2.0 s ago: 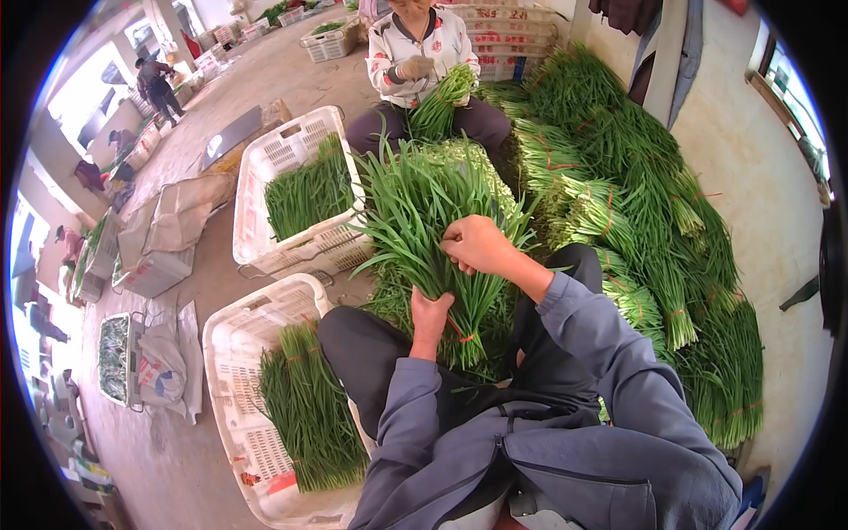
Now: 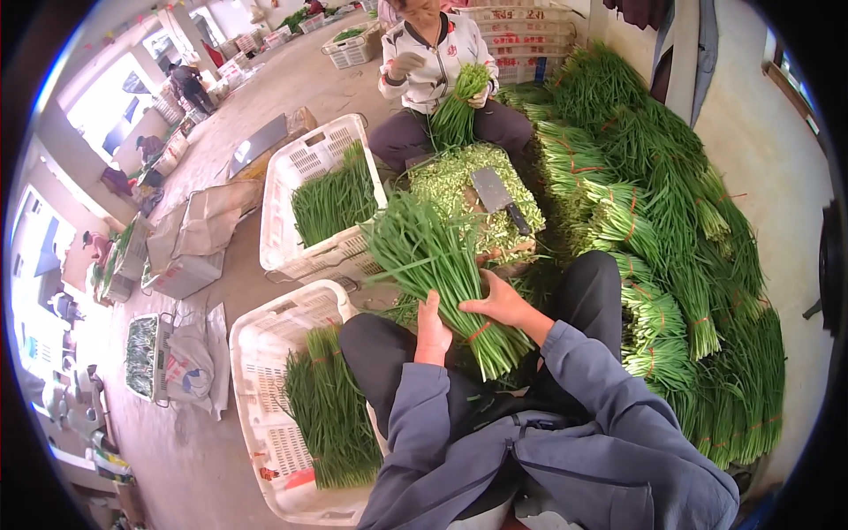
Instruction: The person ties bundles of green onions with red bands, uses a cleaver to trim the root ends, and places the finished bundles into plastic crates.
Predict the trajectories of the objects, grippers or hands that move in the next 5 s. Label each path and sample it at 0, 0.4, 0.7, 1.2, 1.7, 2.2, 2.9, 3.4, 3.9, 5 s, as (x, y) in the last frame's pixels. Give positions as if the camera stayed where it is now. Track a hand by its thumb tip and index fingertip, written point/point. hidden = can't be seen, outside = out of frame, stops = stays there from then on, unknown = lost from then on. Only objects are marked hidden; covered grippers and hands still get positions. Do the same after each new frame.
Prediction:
banded green onion bundle with trimmed ends: (448, 281) (455, 271) (459, 263) (465, 265) (465, 266) (470, 262) (471, 267) stops
left hand: (425, 289)/(437, 274) (458, 291)/(452, 278) (467, 294)/(452, 278) (476, 298)/(461, 281) (480, 297)/(464, 280) (481, 298)/(466, 278) (477, 294)/(462, 278) (480, 294)/(466, 280) stops
right hand: (463, 306)/(475, 274) (488, 329)/(494, 287) (463, 239)/(463, 235) (441, 197)/(444, 205) (443, 222)/(426, 201) (458, 158)/(457, 166) (456, 228)/(454, 217) (459, 247)/(451, 230) (466, 246)/(463, 232) (467, 194)/(466, 209)

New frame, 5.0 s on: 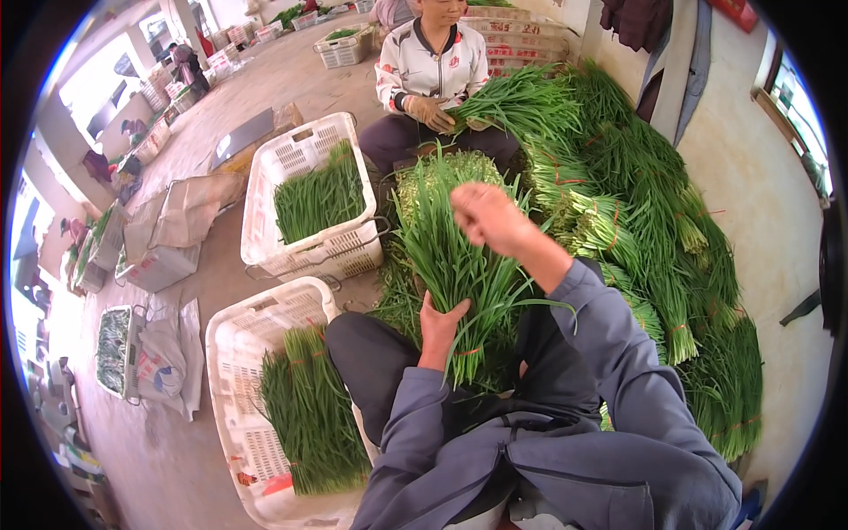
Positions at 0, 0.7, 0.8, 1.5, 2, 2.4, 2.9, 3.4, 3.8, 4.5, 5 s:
banded green onion bundle with trimmed ends: (458, 272) (461, 270) (461, 272) (469, 276) (454, 269) (444, 290) (436, 284) (441, 289) (440, 288) (446, 290) (451, 287)
left hand: (468, 298)/(452, 282) (465, 302)/(449, 284) (466, 303)/(450, 284) (472, 304)/(457, 285) (451, 292)/(443, 281) (414, 288)/(432, 277) (392, 303)/(420, 279) (448, 303)/(440, 286) (457, 304)/(442, 286) (465, 307)/(446, 288) (466, 307)/(448, 287)
right hand: (458, 196)/(457, 211) (460, 190)/(456, 189) (451, 186)/(449, 186) (416, 191)/(416, 194) (500, 164)/(493, 158) (487, 315)/(485, 290) (455, 302)/(467, 280) (472, 318)/(488, 309) (445, 248)/(446, 238) (446, 271)/(445, 258) (471, 237)/(467, 232)

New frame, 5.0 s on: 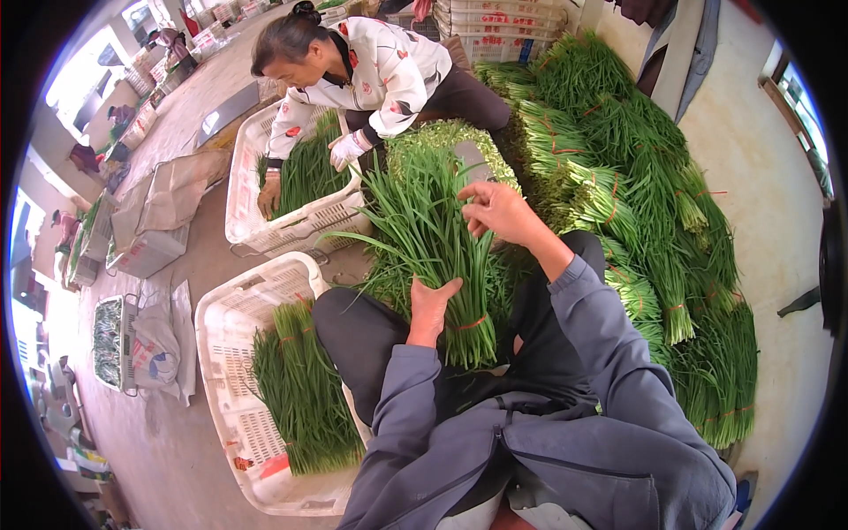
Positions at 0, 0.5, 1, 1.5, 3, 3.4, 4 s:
banded green onion bundle with trimmed ends: (444, 258) (439, 260) (441, 259) (432, 242) (454, 262) stops
left hand: (459, 280)/(441, 258) (459, 280)/(441, 260) (435, 269)/(434, 254) (423, 264)/(418, 256) (437, 269)/(429, 263) stops
right hand: (466, 207)/(461, 201) (455, 264)/(454, 269) (467, 285)/(470, 266) (443, 267)/(455, 235) (404, 213)/(396, 209) (406, 196)/(409, 196) (410, 210)/(409, 207)

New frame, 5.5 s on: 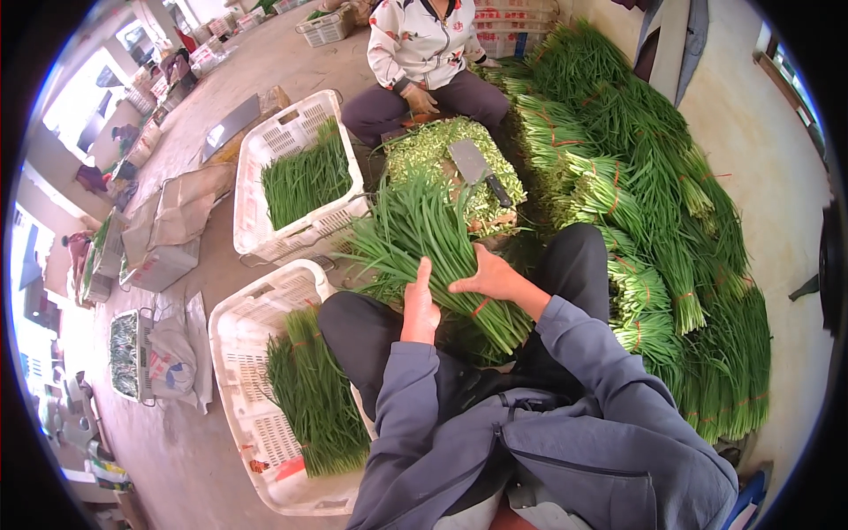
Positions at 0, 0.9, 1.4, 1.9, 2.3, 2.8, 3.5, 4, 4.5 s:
banded green onion bundle with trimmed ends: (440, 265) (445, 253) (445, 250) (454, 255) (462, 262) (461, 260) (445, 249) (450, 270) (438, 264)
left hand: (427, 256)/(437, 252) (440, 259)/(430, 251) (437, 260)/(430, 251) (449, 264)/(434, 250) (457, 266)/(442, 253) (453, 267)/(441, 252) (405, 246)/(421, 237) (426, 266)/(443, 260) (432, 270)/(437, 265)
right hand: (456, 289)/(470, 246) (459, 262)/(470, 241) (468, 252)/(475, 229) (420, 229)/(415, 220) (427, 232)/(428, 227) (424, 246)/(424, 242) (480, 290)/(471, 272) (461, 298)/(459, 273) (456, 275)/(465, 268)

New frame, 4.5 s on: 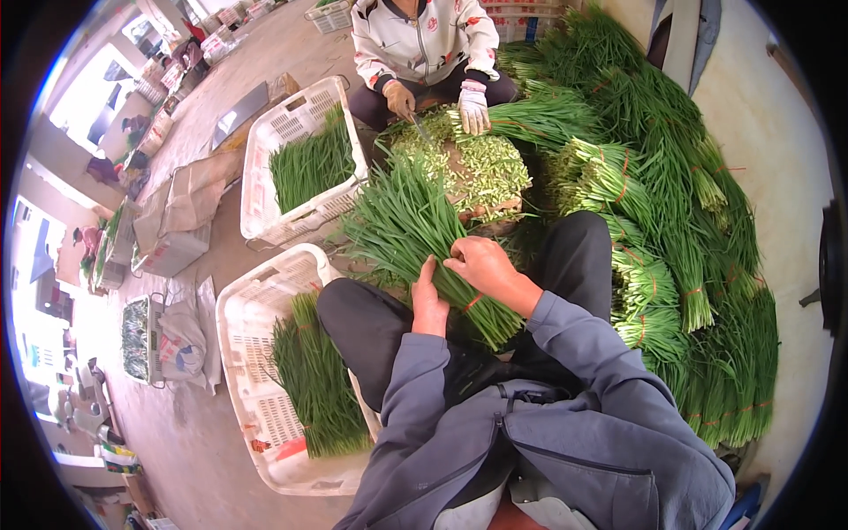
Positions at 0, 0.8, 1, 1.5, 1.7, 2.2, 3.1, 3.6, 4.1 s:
banded green onion bundle with trimmed ends: (432, 252) (423, 248) (426, 246) (423, 248) (416, 260) (434, 252) (431, 247) (439, 244) (279, 409)
left hand: (428, 258)/(433, 252) (402, 254)/(419, 240) (402, 255)/(422, 239) (398, 254)/(418, 238) (390, 258)/(409, 241) (421, 255)/(425, 248) (437, 252)/(434, 246) (417, 252)/(422, 234) (275, 406)/(247, 393)
right hand: (448, 262)/(458, 256) (478, 237)/(480, 230) (456, 227)/(459, 230) (522, 208)/(519, 211) (533, 207)/(530, 208) (464, 292)/(485, 276) (465, 261)/(484, 260) (473, 235)/(470, 249) (255, 360)/(280, 393)

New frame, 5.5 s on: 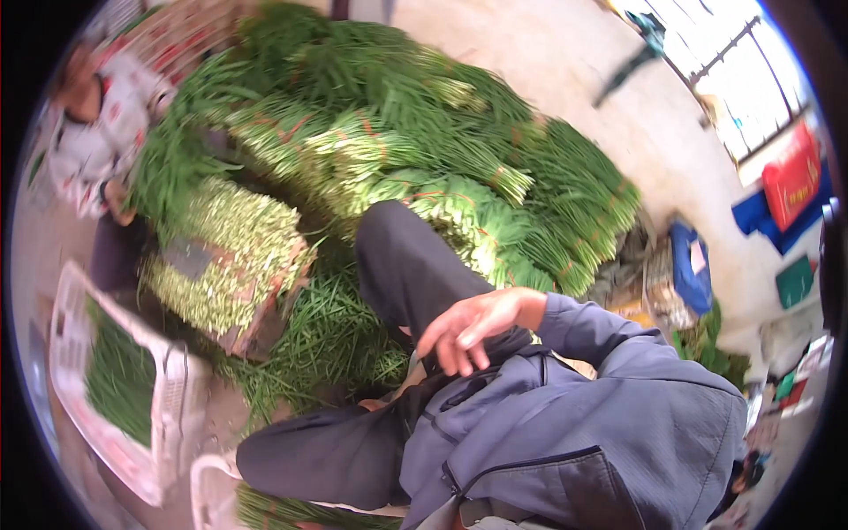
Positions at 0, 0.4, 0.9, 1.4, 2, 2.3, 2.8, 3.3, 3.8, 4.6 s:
banded green onion bundle with untrimmed ends: hidden hidden hidden (394, 95) (367, 135) (287, 363) (257, 379) (237, 386) (232, 373) (210, 332)
steel cleaver with black handle: (186, 257) (186, 257) (186, 257) (186, 257) (186, 257) (186, 257) (186, 257) (186, 257) (202, 249) (280, 200)
left hand: (262, 465)/(245, 469) (305, 414)/(283, 412) (358, 393)/(344, 393) (292, 432)/(283, 431) (358, 280)/(339, 243) (228, 422)/(206, 355) (233, 384)/(194, 391) (234, 385)/(216, 391) (235, 352)/(200, 377) (248, 320)/(190, 295)
right hand: (461, 345)/(420, 353) (500, 220)/(500, 227) (401, 121)/(416, 110) (404, 83)/(408, 84) (427, 82)/(400, 74) (393, 257)/(337, 233) (253, 390)/(214, 350) (165, 272)/(162, 275) (180, 230)/(174, 233) (325, 212)/(332, 200)

